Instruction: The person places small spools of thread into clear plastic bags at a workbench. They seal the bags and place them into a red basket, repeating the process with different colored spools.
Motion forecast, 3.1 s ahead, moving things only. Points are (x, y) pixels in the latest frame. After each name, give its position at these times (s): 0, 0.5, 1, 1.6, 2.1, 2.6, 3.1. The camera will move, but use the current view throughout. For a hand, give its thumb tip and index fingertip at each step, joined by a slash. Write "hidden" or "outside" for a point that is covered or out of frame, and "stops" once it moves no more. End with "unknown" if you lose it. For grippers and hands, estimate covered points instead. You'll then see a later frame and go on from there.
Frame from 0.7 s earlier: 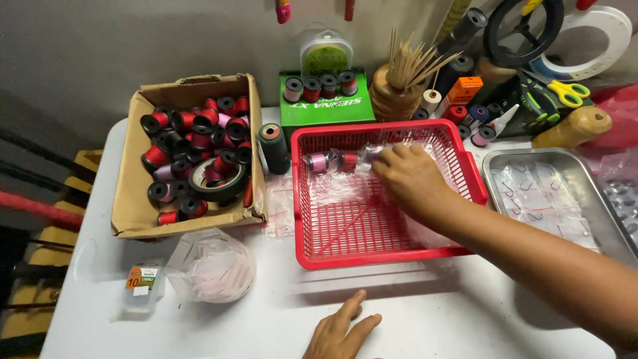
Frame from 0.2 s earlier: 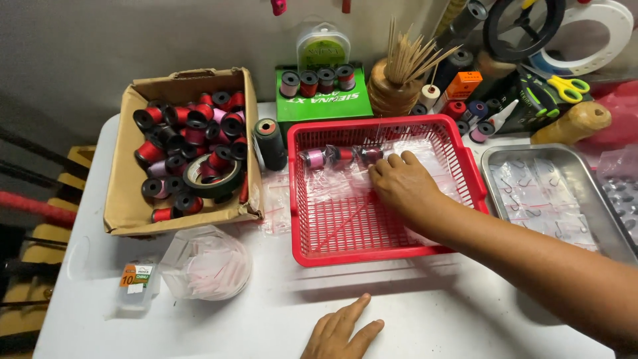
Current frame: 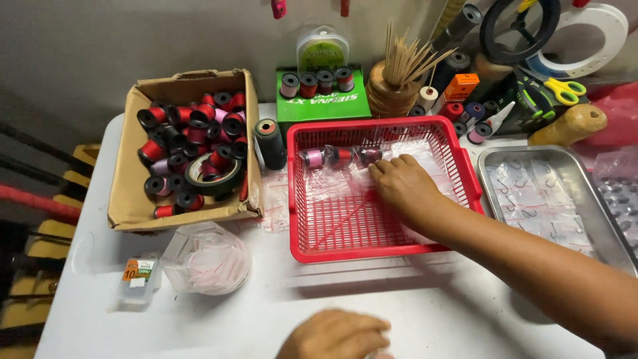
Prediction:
left hand: (385, 340)/(385, 327) (339, 183)/(334, 169) (337, 184)/(334, 168) (339, 167)/(343, 160) (337, 170)/(343, 162) (335, 165)/(341, 158) (337, 169)/(343, 165)
right hand: (382, 179)/(379, 177) (379, 179)/(373, 170) (381, 182)/(374, 175) (365, 164)/(360, 156) (367, 159)/(364, 156) (377, 154)/(373, 138) (371, 169)/(365, 169)

